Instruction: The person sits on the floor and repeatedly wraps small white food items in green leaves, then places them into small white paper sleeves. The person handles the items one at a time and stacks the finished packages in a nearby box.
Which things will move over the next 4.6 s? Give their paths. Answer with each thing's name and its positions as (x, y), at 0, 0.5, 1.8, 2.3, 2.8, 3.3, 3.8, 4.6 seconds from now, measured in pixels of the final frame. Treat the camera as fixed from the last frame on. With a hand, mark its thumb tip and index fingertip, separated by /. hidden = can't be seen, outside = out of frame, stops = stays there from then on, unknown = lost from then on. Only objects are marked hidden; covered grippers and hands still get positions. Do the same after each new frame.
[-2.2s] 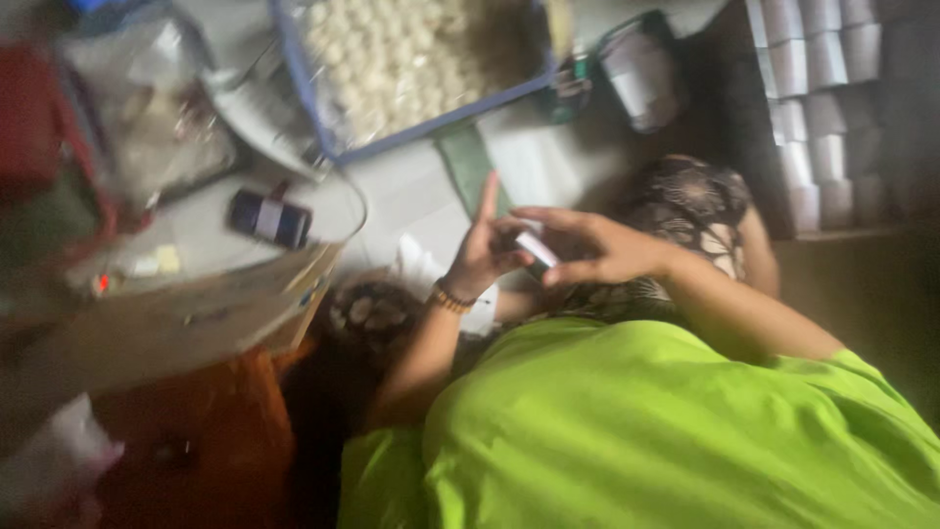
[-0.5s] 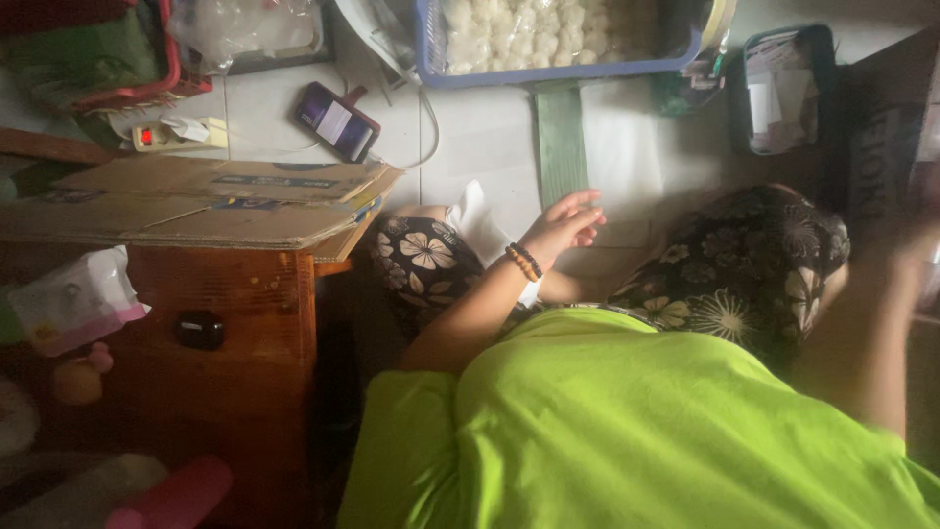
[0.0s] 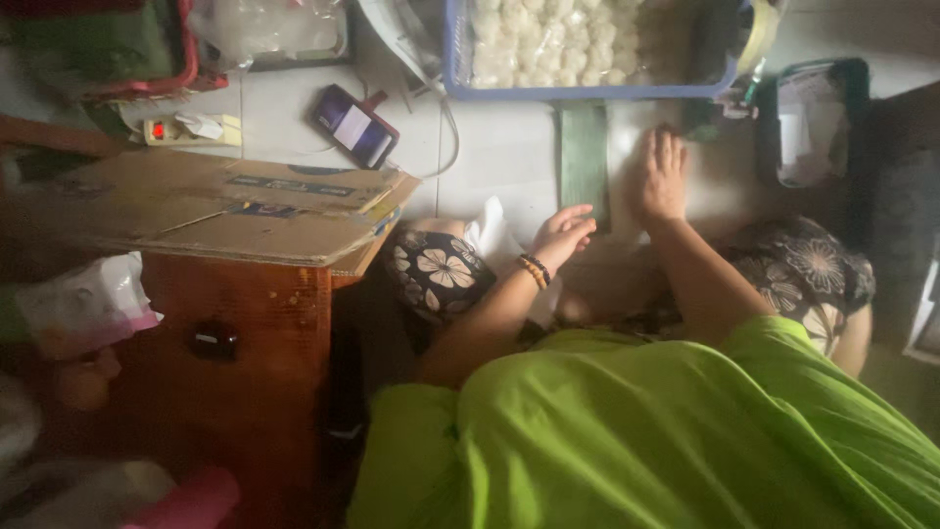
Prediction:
white food ball: hidden hidden hidden hidden hidden (533, 29) (590, 48) (612, 189)
thin translucent plastic wrap: (640, 176) (650, 163) outside outside outside (536, 28) (618, 29) (629, 175)
left hand: (595, 221)/(595, 207) (606, 182)/(582, 163) (573, 168)/(585, 169) (591, 171)/(604, 175) (594, 170)/(606, 184) (592, 172)/(605, 173) (605, 164)/(609, 156) (499, 151)/(602, 161)
right hand: (632, 158)/(649, 118) (637, 156)/(645, 160) outside outside/(511, 17) (498, 5)/(514, 9) (530, 42)/(519, 17) (580, 44)/(591, 50) (619, 213)/(599, 145)

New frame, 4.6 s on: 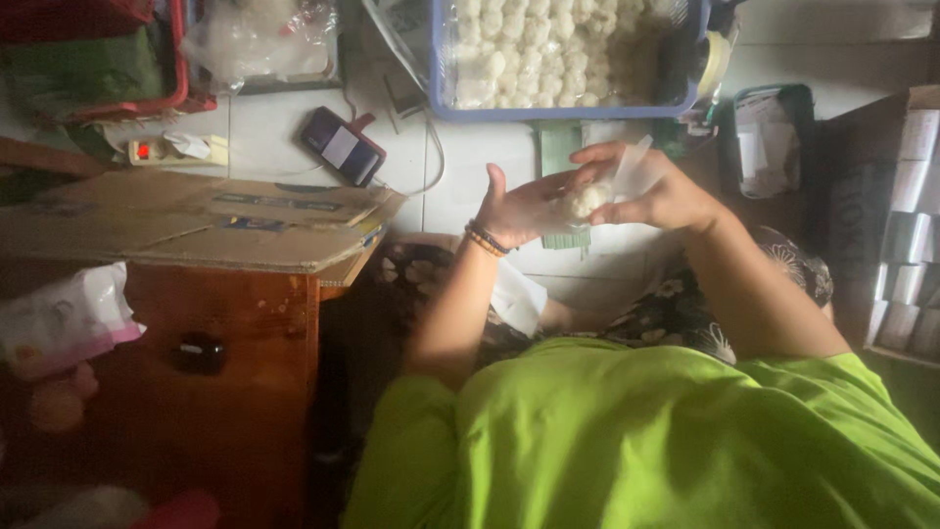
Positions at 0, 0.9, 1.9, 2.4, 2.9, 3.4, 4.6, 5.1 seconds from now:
white food ball: (590, 200) (600, 184) (565, 218) (577, 232) (574, 220) (564, 220) (609, 194) (597, 192)
thin translucent plastic wrap: (605, 188) (597, 184) (570, 231) (581, 230) (580, 221) (566, 217) (606, 186) (596, 184)
green leaf wrapper: (561, 169) (561, 169) (561, 169) (561, 169) (561, 169) (561, 169) (577, 183) (548, 166)
spare light green leaf strip: hidden hidden hidden hidden hidden hidden (584, 190) (564, 196)
left hand: (483, 167)/(580, 177) (553, 207)/(557, 197) (559, 195)/(568, 203) (575, 211)/(586, 207) (556, 206)/(582, 202) (574, 236)/(574, 210) (552, 163)/(538, 176) (539, 147)/(534, 152)
right hand: (597, 222)/(576, 159) (603, 203)/(614, 149) (585, 239)/(582, 218) (597, 206)/(610, 177) (591, 239)/(586, 217) (590, 236)/(586, 217) (610, 207)/(613, 191) (601, 207)/(603, 196)

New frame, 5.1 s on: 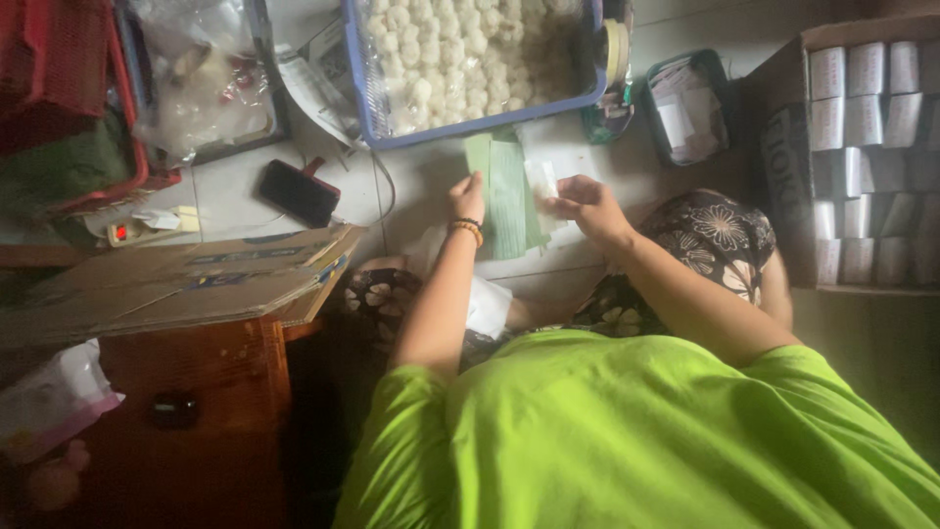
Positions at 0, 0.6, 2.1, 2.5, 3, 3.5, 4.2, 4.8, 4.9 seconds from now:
white food ball: (545, 188) (505, 183) hidden hidden hidden hidden hidden hidden hidden
thin translucent plastic wrap: (542, 181) (500, 173) hidden hidden hidden hidden hidden hidden hidden
green leaf wrapper: (485, 173) (496, 177) (505, 195) (507, 191) (521, 207) (535, 197) (540, 177) (508, 176) (508, 174)
spare light green leaf strip: (508, 198) (481, 159) stops
clear outer wrapping film: hidden hidden hidden hidden hidden (458, 176) (480, 185) (512, 179) (511, 177)
left hand: (483, 157)/(482, 162) (500, 182)/(502, 172) (500, 194)/(506, 197) (495, 191)/(508, 187) (533, 217)/(516, 206) (486, 173)/(472, 178) (476, 185)/(473, 183) (516, 187)/(502, 171) (516, 184)/(498, 168)
right hand: (550, 202)/(552, 191) (516, 195)/(518, 184) (515, 234)/(506, 200) (520, 207)/(516, 190) (541, 212)/(537, 202) (554, 195)/(547, 191) (552, 177)/(551, 172) (528, 181)/(526, 173) (527, 180)/(524, 172)

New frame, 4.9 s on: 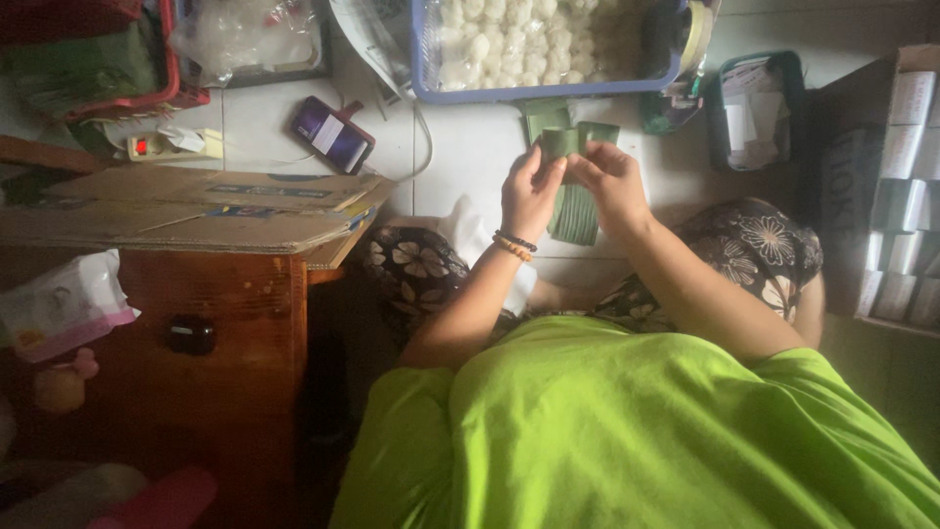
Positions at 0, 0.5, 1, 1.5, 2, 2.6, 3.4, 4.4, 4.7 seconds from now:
green leaf wrapper: (560, 150) (550, 145) (548, 142) (543, 146) (546, 152) (524, 194) (531, 199) (546, 197) (544, 194)
clear outer wrapping film: (557, 154) (548, 148) (546, 145) (542, 147) (546, 152) (531, 190) (545, 202) (564, 198) (563, 196)
left hand: (561, 162)/(543, 142) (549, 159)/(530, 133) (548, 161)/(527, 129) (542, 161)/(525, 132) (547, 169)/(533, 130) (520, 204)/(493, 157) (528, 205)/(512, 174) (544, 198)/(530, 167) (541, 197)/(528, 166)
right hand: (573, 160)/(571, 151) (564, 155)/(562, 144) (559, 158)/(558, 146) (559, 160)/(556, 148) (560, 170)/(563, 151) (527, 183)/(534, 178) (722, 101)/(728, 99) (738, 98)/(761, 114) (740, 100)/(755, 111)

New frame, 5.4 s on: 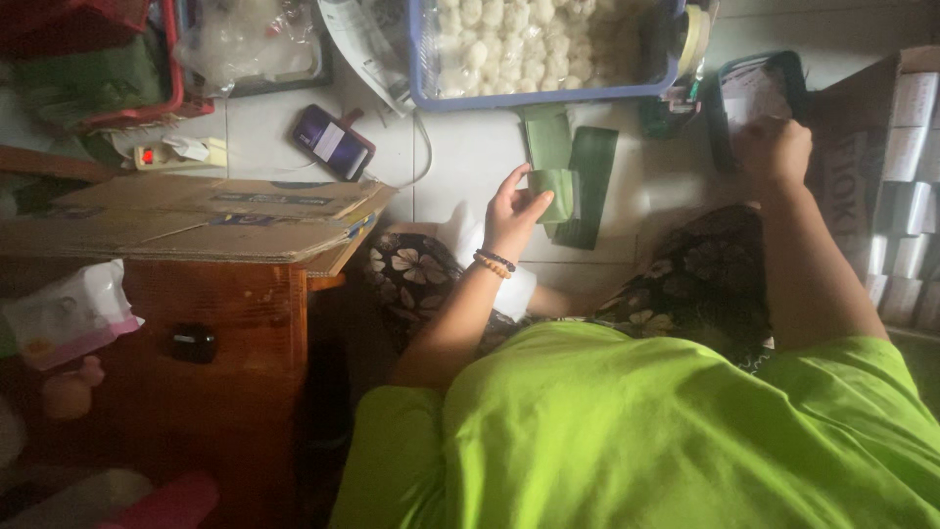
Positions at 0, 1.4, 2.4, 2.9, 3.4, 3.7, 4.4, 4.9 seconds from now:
green leaf wrapper: (551, 195) (559, 168) (555, 169) (554, 178) (558, 168) (553, 164) (558, 192) (570, 182)
clear outer wrapping film: (564, 194) (577, 152) (570, 158) (566, 152) (558, 168) (554, 161) (558, 192) (570, 182)
white printed paper label: hidden (578, 165) (562, 172) (558, 165) hidden hidden hidden hidden
left hand: (549, 197)/(531, 166) (561, 182)/(536, 138) (563, 190)/(547, 150) (544, 185)/(562, 158) (552, 189)/(542, 147) (556, 187)/(538, 143) (562, 186)/(550, 144) (577, 184)/(571, 152)
right hand: (737, 123)/(745, 125) (588, 179)/(605, 140) (577, 190)/(583, 179) (556, 207)/(573, 173) (579, 184)/(578, 140) (578, 178)/(581, 152) (587, 205)/(575, 170) (601, 159)/(591, 137)

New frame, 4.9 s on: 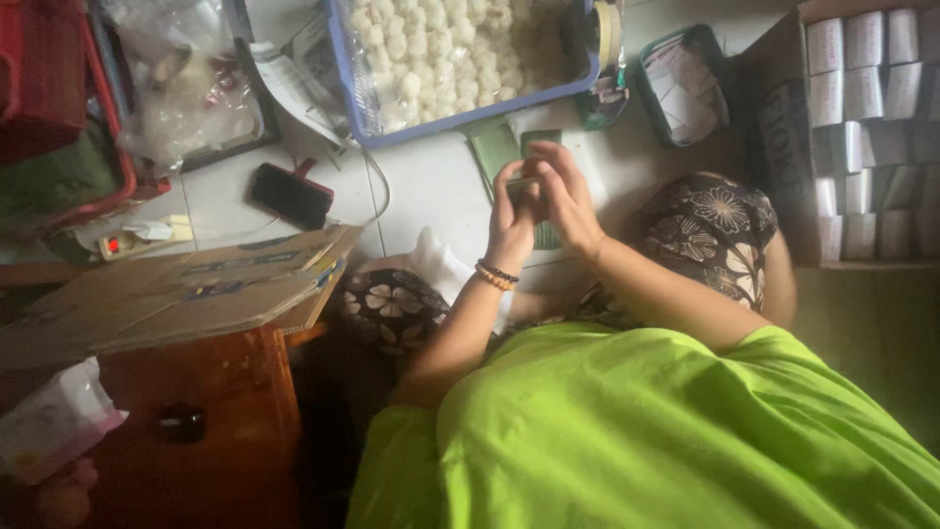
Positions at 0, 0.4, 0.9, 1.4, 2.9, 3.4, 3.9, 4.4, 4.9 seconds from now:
green leaf wrapper: (524, 188) (522, 201) (518, 196) (512, 188) (549, 217) (563, 209) (558, 266) (877, 156) hidden
clear outer wrapping film: (524, 188) (522, 201) (518, 196) (512, 188) (549, 217) (563, 209) (558, 266) (877, 156) hidden
white printed paper label: hidden hidden hidden hidden (552, 206) (564, 207) (562, 271) (879, 153) hidden
left hand: (531, 188)/(520, 159) (519, 200)/(509, 178) (514, 197)/(503, 175) (509, 190)/(493, 171) (550, 242)/(532, 170) (546, 232)/(500, 140) (547, 234)/(557, 208) (565, 236)/(578, 223) (558, 237)/(569, 224)
right hand: (547, 161)/(534, 142) (614, 72)/(619, 72) (613, 102)/(619, 98) (588, 134)/(585, 128) (567, 232)/(562, 182) (568, 235)/(574, 181) (577, 257)/(574, 249) (884, 163)/(878, 162) (849, 159)/(839, 162)

